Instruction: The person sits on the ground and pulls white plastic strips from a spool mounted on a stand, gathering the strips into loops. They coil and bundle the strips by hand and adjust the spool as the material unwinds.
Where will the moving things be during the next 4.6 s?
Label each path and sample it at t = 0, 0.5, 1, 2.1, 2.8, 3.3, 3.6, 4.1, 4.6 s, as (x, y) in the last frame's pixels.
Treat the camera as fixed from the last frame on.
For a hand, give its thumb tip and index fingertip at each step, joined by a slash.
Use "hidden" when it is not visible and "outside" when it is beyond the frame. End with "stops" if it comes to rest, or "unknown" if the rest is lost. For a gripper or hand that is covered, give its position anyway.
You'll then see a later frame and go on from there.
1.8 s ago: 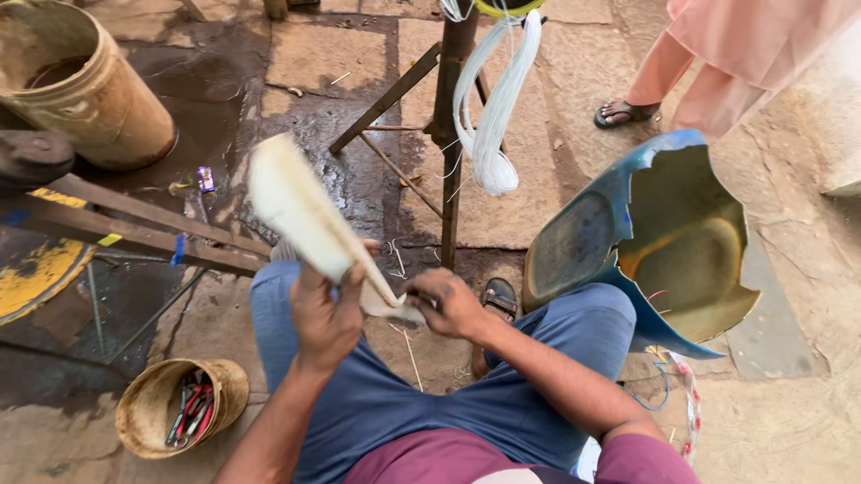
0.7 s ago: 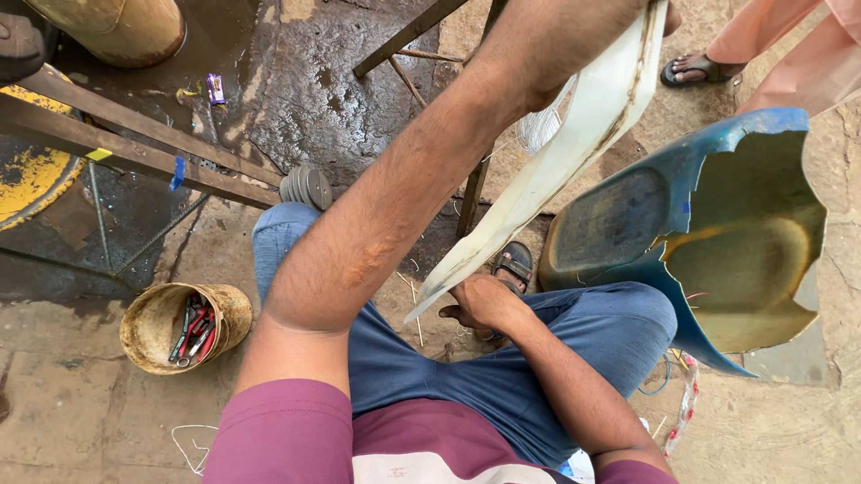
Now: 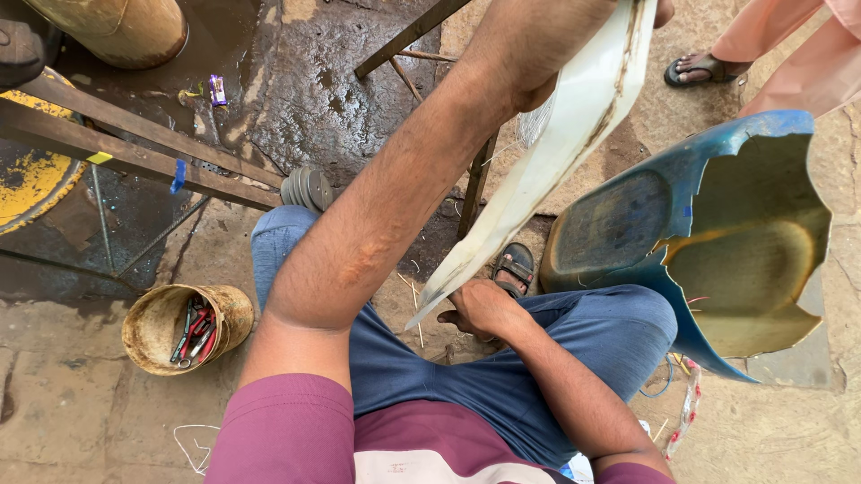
long white plastic strip: (549, 159) (552, 151) (555, 143) (559, 130) (524, 168) (502, 191) (489, 204) (526, 201) (557, 190)
right hand: (440, 319)/(446, 292) (441, 322)/(456, 302) (460, 319)/(457, 288) (480, 302)/(472, 270) (477, 304)/(463, 261) (487, 298)/(474, 269) (480, 302)/(477, 280) (467, 285)/(460, 266) (467, 276)/(450, 256)

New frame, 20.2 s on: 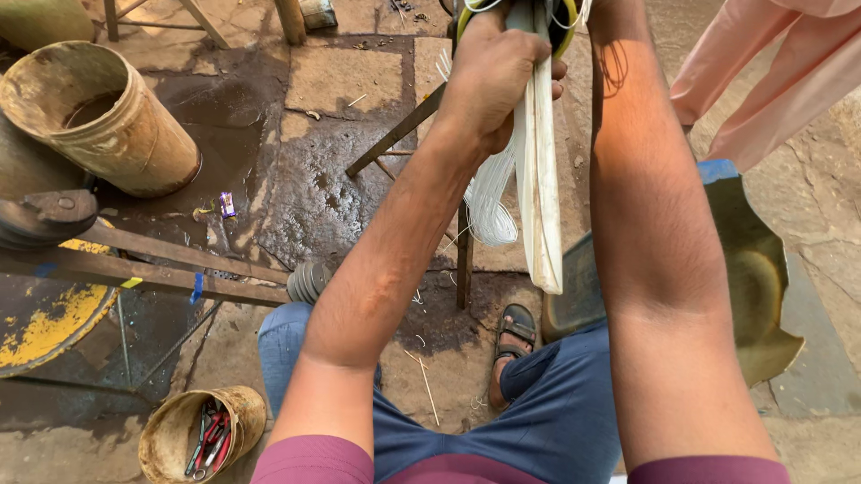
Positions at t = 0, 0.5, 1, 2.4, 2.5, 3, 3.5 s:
long white plastic strip: (540, 155) (503, 143) (508, 151) (532, 79) (530, 73) (516, 39) (521, 30)
left hand: (547, 42)/(542, 4) (530, 84)/(528, 1) (532, 88)/(532, 10) (554, 48)/(551, 6) (551, 51)/(545, 10) (542, 50)/(539, 20) (541, 80)/(527, 37)

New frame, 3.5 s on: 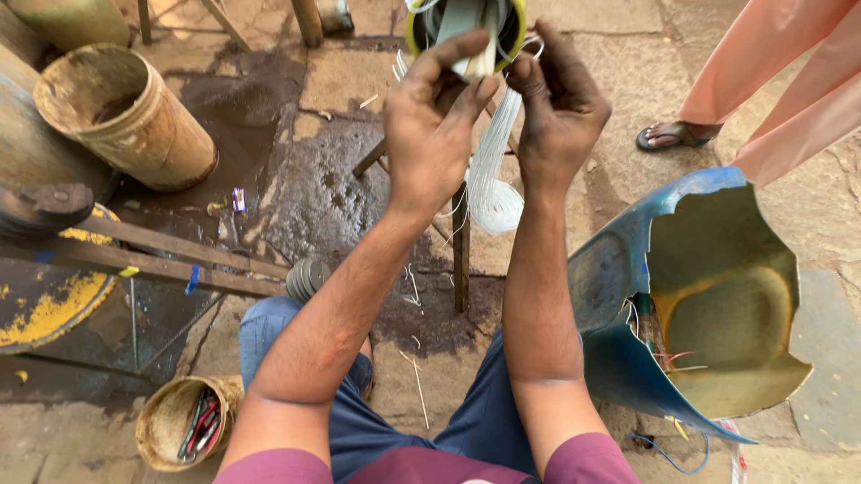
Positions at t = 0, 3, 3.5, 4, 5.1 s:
left hand: (493, 82)/(478, 37) (411, 260)/(408, 242) (408, 261)/(404, 242) (410, 262)/(407, 243) (424, 282)/(423, 264)

